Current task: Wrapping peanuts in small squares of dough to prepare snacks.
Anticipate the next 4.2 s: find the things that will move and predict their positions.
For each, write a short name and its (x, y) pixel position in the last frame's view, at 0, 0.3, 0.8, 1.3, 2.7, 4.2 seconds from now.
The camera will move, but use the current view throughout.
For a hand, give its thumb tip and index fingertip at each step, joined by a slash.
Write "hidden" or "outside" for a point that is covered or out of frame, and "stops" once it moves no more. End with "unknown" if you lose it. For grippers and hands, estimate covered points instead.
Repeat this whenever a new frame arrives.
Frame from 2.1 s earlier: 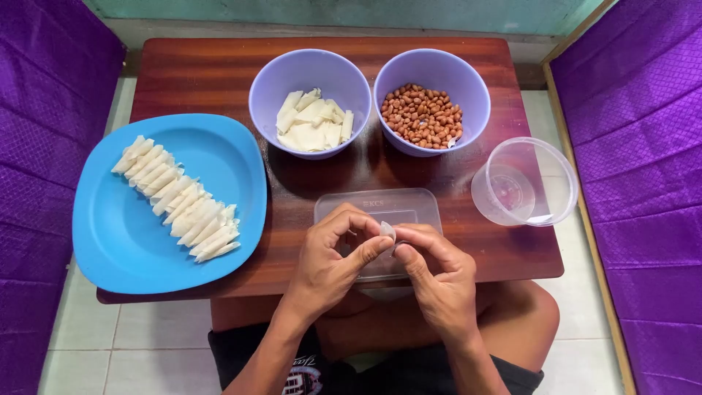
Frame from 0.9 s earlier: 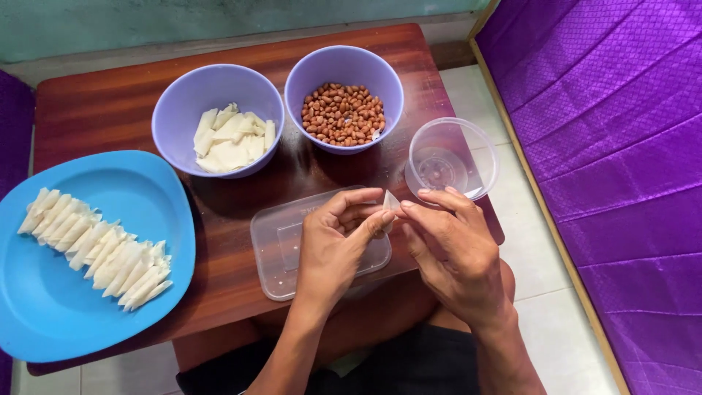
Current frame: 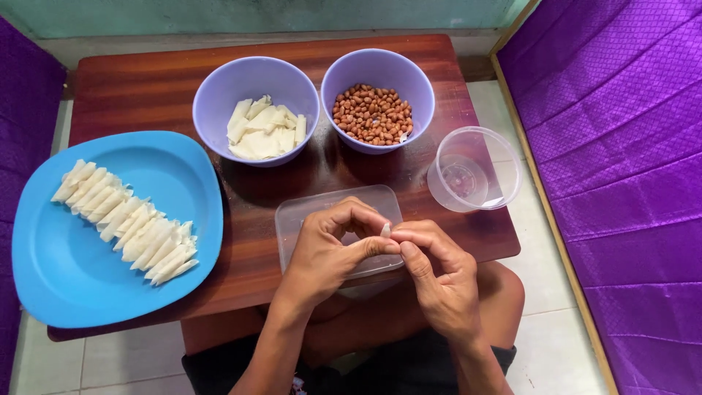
small rolled dough wrapper: (386, 230) (368, 250) (348, 244) (321, 254) (76, 217) hidden
left hand: (395, 249)/(385, 236) (380, 273)/(355, 251) (347, 252)/(344, 241) (317, 260)/(321, 249) (13, 249)/(12, 228) (46, 187)/(55, 165)
right hand: (403, 249)/(388, 239) (382, 260)/(370, 254) (352, 245)/(349, 244) (328, 263)/(323, 253) (100, 217)/(88, 211) (152, 164)/(147, 154)

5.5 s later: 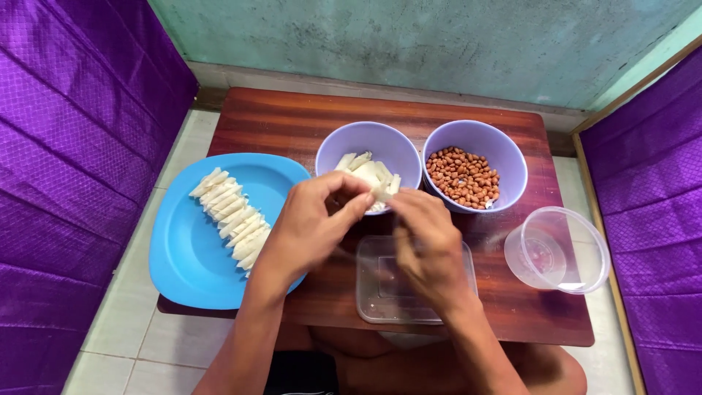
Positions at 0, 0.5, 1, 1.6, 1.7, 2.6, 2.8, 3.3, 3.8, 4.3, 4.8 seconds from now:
triangular white dough wrapper: (381, 195) (424, 257) (431, 269) (425, 276) (427, 275) (432, 274) (424, 271) (425, 273) (432, 274) (437, 275) (419, 275)
left hand: (369, 203)/(372, 201) (430, 277)/(436, 239) (425, 269)/(422, 255) (426, 274)/(425, 266) (427, 265)/(426, 261) (433, 271)/(437, 265) (433, 270)/(435, 263) (426, 266)/(433, 264) (419, 261)/(433, 250) (434, 275)/(440, 266) (413, 304)/(414, 293)
right hand: (400, 219)/(385, 203) (434, 277)/(433, 270) (456, 276)/(456, 278) (437, 282)/(436, 272) (436, 282)/(433, 271) (439, 278)/(432, 265) (440, 275)/(436, 267) (444, 277)/(443, 267) (455, 269)/(455, 259) (435, 283)/(439, 262) (437, 302)/(427, 294)

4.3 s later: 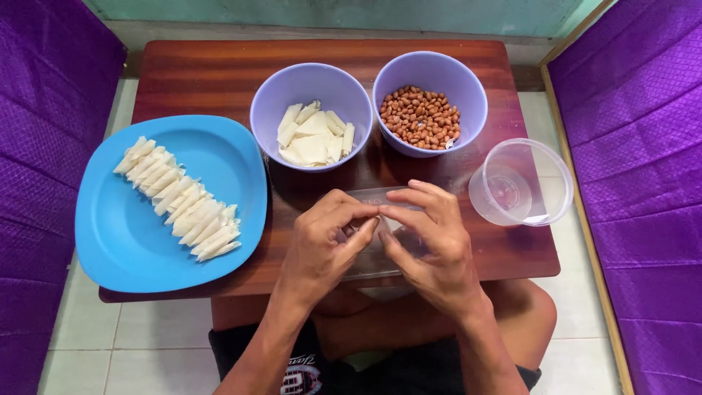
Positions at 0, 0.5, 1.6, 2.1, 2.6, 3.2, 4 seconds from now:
triangular white dough wrapper: (387, 223) (373, 226) stops
left hand: (378, 221)/(383, 211) (364, 255)/(365, 244) (388, 119)/(385, 124) (388, 121)/(381, 128) (388, 122)/(383, 130) (389, 124)/(386, 128) (370, 254)/(371, 247)
right hand: (380, 230)/(380, 207) (388, 249)/(377, 242) (399, 132)/(392, 103) (433, 87)/(415, 85) (423, 118)/(419, 117) (424, 116)/(426, 116) (383, 232)/(375, 226)

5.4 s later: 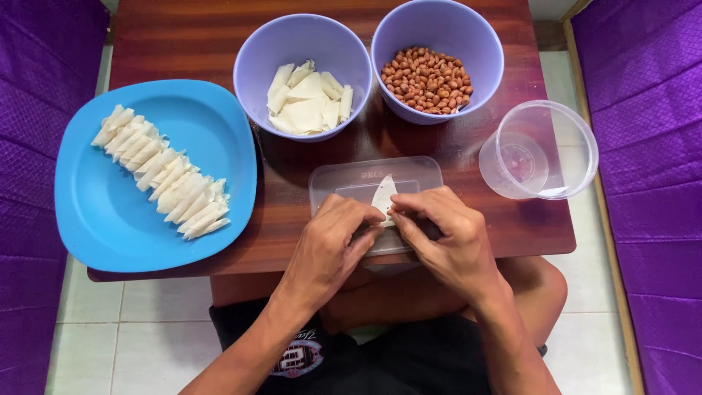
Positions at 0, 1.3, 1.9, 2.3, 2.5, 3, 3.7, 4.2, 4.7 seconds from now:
pinch of reddish-brown peanuts: (392, 208) (377, 206) (383, 215) hidden hidden hidden hidden hidden hidden
left hand: (382, 229)/(385, 222) (376, 224)/(385, 218) (376, 227)/(385, 223) (377, 226)/(384, 226) (376, 225)/(381, 225) (378, 223)/(379, 221) (383, 221)/(384, 221) (385, 222)/(382, 218) (384, 214)/(378, 215)
right hand: (395, 213)/(388, 203) (391, 202)/(386, 196) (406, 222)/(407, 222) (402, 219)/(409, 229) (405, 224)/(389, 223) (396, 223)/(379, 198) (394, 220)/(387, 220) (391, 216)/(387, 214) (391, 214)/(393, 211)

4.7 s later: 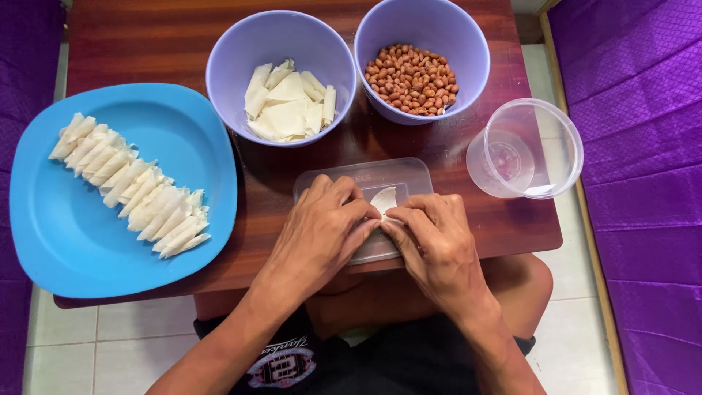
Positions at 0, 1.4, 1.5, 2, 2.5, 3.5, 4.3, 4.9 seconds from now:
triangular white dough wrapper: (384, 204) (390, 200) (387, 209) (398, 210) (391, 210) (416, 211) (464, 181) (435, 202)
left hand: (377, 222)/(370, 223) (383, 211)/(379, 199) (388, 222)/(391, 192) (400, 224)/(398, 213) (396, 225)/(396, 216) (417, 224)/(423, 212) (469, 195)/(463, 195) (442, 223)/(432, 219)
right hand: (384, 221)/(387, 218) (388, 212)/(389, 210) (396, 215)/(390, 211) (405, 217)/(393, 220) (400, 223)/(378, 218) (419, 227)/(416, 209) (500, 231)/(506, 196) (451, 236)/(438, 211)

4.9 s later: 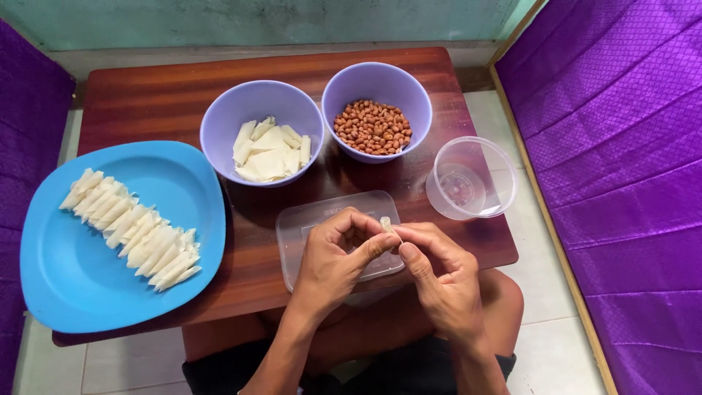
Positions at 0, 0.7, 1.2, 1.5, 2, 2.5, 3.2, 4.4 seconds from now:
triangular white dough wrapper: (386, 225) (336, 258) hidden hidden hidden hidden hidden (332, 235)
left hand: (393, 242)/(386, 240) (358, 277)/(350, 253) (335, 262)/(331, 266) (331, 254)/(326, 268) (313, 251)/(315, 239) (307, 251)/(316, 239) (315, 230)/(333, 217) (326, 242)/(331, 231)
right hand: (401, 252)/(390, 232) (343, 260)/(327, 266) (329, 271)/(332, 268) (328, 272)/(330, 268) (315, 270)/(322, 269) (314, 269)/(315, 266) (323, 252)/(320, 245) (338, 249)/(338, 228)

